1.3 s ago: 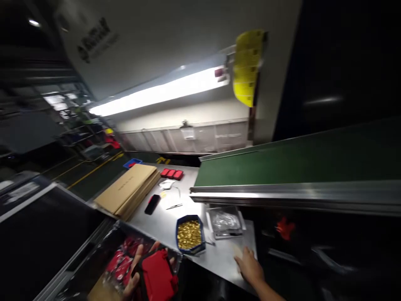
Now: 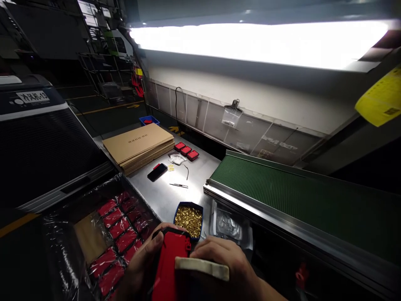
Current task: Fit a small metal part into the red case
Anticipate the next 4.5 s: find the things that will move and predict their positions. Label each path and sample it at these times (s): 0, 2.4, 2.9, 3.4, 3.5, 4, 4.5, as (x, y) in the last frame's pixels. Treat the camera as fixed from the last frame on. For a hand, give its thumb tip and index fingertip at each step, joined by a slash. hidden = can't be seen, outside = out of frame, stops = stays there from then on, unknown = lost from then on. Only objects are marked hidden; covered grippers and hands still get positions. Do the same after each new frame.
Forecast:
red case with black trim: (170, 266) hidden (190, 252) (191, 266) (194, 267) (191, 268) (198, 264)
beige half-round pad: (202, 268) (227, 263) (240, 246) stops
right hand: (191, 280)/(192, 268) (225, 269)/(229, 263) (213, 296)/(205, 256) (222, 280)/(210, 246) (222, 275)/(211, 247) (216, 275)/(207, 248) (215, 269)/(213, 240)

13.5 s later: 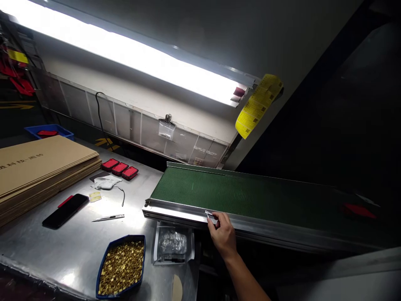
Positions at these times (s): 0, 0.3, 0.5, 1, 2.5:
small shiny metal part: (211, 216) (208, 219) (172, 243) outside outside
right hand: (208, 220)/(209, 219) (206, 223)/(208, 222) (173, 246)/(176, 243) outside outside

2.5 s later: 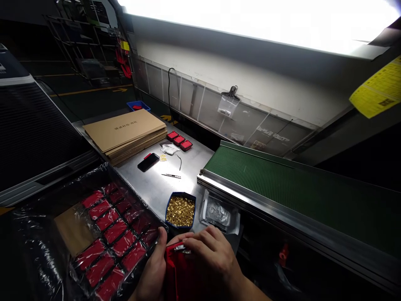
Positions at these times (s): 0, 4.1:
small shiny metal part: (180, 247) (224, 260)
right hand: (188, 249)/(184, 242) (242, 279)/(216, 272)

